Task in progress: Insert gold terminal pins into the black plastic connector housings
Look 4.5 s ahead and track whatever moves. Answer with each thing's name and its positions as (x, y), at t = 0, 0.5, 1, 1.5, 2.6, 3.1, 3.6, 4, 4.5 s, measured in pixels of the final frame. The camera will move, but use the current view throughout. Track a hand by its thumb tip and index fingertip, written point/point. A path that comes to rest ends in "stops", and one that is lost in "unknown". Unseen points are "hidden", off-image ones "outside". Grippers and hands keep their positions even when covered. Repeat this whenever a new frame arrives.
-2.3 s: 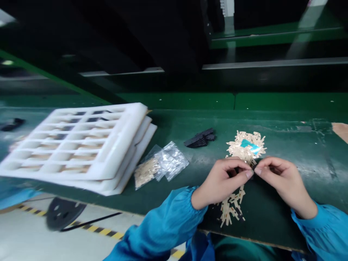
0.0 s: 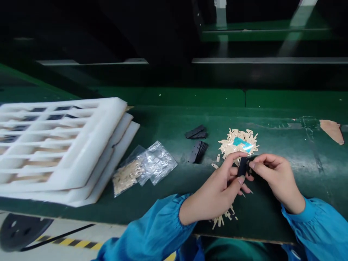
right hand: (250, 164)/(252, 169) (249, 164)/(251, 169) (248, 163)/(251, 168) (247, 165)/(250, 168) (248, 167)/(251, 170) (248, 167)/(250, 170) (246, 170)/(250, 173) (244, 170)/(249, 172) (249, 165)/(252, 174)

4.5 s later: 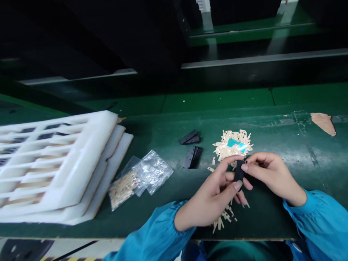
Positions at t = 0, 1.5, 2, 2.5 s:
black plastic connector housing: (239, 171) (238, 174) (252, 180) hidden
left hand: (244, 181)/(243, 160) (240, 171)/(237, 188) (245, 191)/(238, 204) (175, 142)/(177, 151)
right hand: (241, 165)/(246, 174) (246, 164)/(251, 169) (247, 190)/(253, 193) (245, 171)/(244, 167)

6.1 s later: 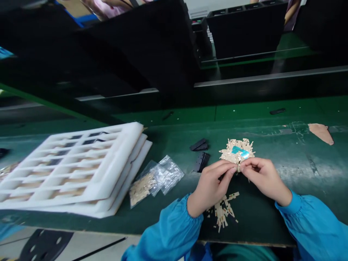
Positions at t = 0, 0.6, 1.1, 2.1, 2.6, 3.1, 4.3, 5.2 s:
left hand: (234, 170)/(239, 170) (232, 169)/(237, 172) (236, 170)/(238, 174) (231, 172)/(230, 177) unknown

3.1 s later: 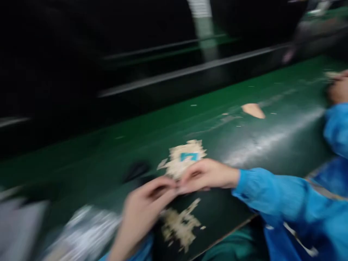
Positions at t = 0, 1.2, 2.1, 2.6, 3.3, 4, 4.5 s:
black plastic connector housing: hidden (107, 208) (101, 200) (98, 195) (164, 189) stops
small gold terminal strip: hidden (175, 185) (182, 177) (181, 178) (183, 178) stops
left hand: (181, 173)/(184, 181) (169, 184)/(178, 192) (136, 183)/(138, 186) (124, 186)/(124, 194) (181, 194)/(177, 165) stops
right hand: (170, 194)/(176, 193) (174, 188)/(183, 189) (180, 181)/(185, 182) (179, 182)/(185, 183) (180, 179)/(185, 181) (181, 177)/(185, 180) (182, 178)/(185, 179)

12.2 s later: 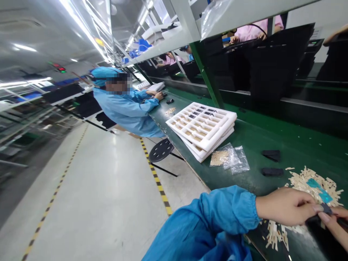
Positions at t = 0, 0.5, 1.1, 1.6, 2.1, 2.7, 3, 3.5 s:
black plastic connector housing: (323, 215) (315, 208) (307, 199) (314, 194) (318, 201) (320, 203) (322, 213) (313, 202)
left hand: (321, 214)/(313, 216) (255, 141)/(252, 135) (296, 188)/(298, 179) (314, 190)/(304, 205) (320, 199)/(308, 211) (322, 202)/(303, 210) (324, 209)/(301, 218) (319, 200)/(302, 209)

